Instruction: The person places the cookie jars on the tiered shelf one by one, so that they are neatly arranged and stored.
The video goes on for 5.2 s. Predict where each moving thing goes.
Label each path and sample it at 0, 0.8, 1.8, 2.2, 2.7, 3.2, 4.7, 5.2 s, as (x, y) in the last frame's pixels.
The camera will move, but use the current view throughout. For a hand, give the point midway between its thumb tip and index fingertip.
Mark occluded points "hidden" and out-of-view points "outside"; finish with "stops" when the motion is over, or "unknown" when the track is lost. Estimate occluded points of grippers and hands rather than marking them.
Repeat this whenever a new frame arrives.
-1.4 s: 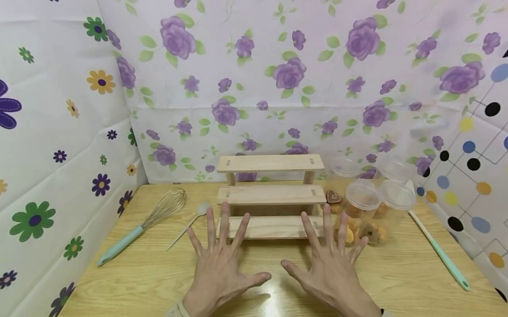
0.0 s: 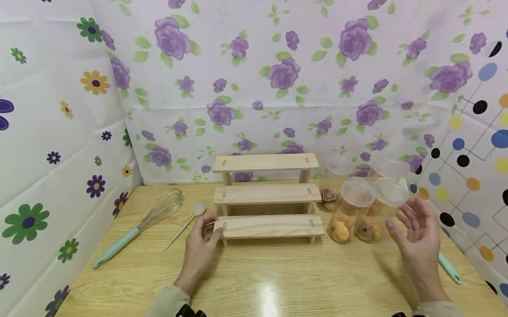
tall clear jar with dark-centered cookies: (379, 211) (379, 211) (420, 156) (372, 132) (310, 123) (261, 119) (229, 134) (228, 133)
right hand: (394, 210) (371, 218) (405, 171) (362, 145) (306, 131) (259, 131) (231, 143) (234, 140)

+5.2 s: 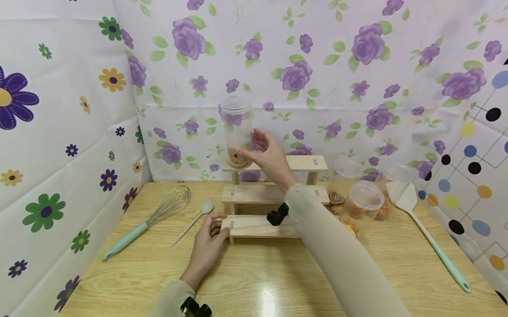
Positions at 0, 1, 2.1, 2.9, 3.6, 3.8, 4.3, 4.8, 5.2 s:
tall clear jar with yellow-orange cookies: (359, 209) (359, 209) (359, 209) (361, 214) (367, 203) (369, 194) (359, 172) (328, 151) (306, 138)
right hand: (244, 140) (346, 151) (365, 215) (349, 222) (355, 212) (354, 200) (344, 175) (319, 154) (299, 142)

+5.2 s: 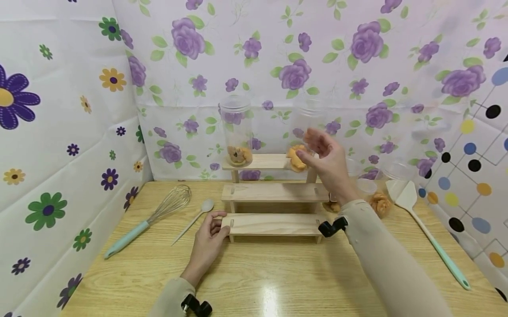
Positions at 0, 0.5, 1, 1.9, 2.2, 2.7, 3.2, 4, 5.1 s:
tall clear jar with yellow-orange cookies: (304, 136) (278, 133) (274, 132) stops
right hand: (298, 141) (275, 135) (271, 136) (277, 134) (291, 130) (331, 141) (363, 161) (413, 169) (385, 194)

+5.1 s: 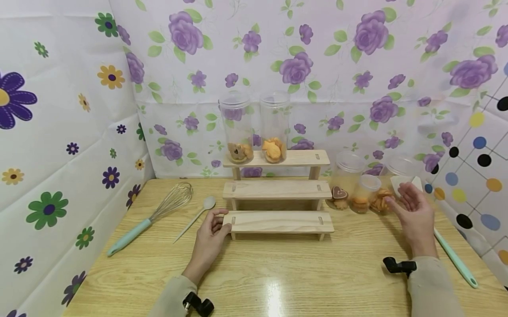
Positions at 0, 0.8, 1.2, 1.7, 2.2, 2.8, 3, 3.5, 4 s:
tall clear jar with brown swirl cookies: (392, 185) (394, 185) (411, 174) (418, 156) (391, 128) (332, 117) (322, 119) (312, 127) (312, 128)
right hand: (390, 190) (386, 190) (399, 181) (406, 166) (380, 140) (326, 127) (318, 128) (309, 135) (310, 135)

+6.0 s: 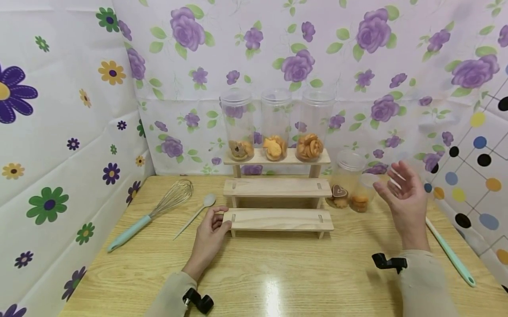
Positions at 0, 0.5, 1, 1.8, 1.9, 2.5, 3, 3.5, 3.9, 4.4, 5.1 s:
small clear jar with orange cookies: (364, 193) (365, 193) (364, 192) (373, 187) (378, 183) (396, 165) (377, 158) (315, 159) (272, 159) (244, 162) (237, 169)
right hand: (381, 173) (363, 189) (358, 195) (365, 190) (370, 187) (386, 167) (366, 165) (309, 166) (269, 166) (242, 167) (235, 173)

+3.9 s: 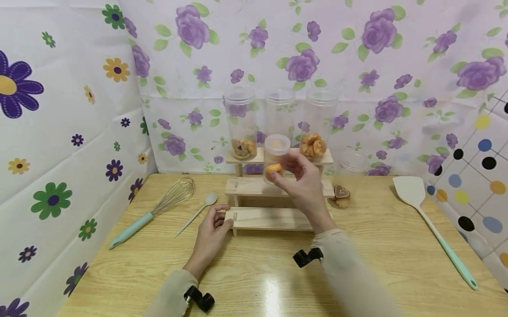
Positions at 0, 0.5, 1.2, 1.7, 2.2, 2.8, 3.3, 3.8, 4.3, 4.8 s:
small clear jar with orange cookies: (275, 158) (247, 161) (239, 168) stops
right hand: (272, 165) (244, 166) (238, 172) (242, 172) (263, 170) (305, 164) (355, 154) (363, 161) (352, 176) (342, 183)

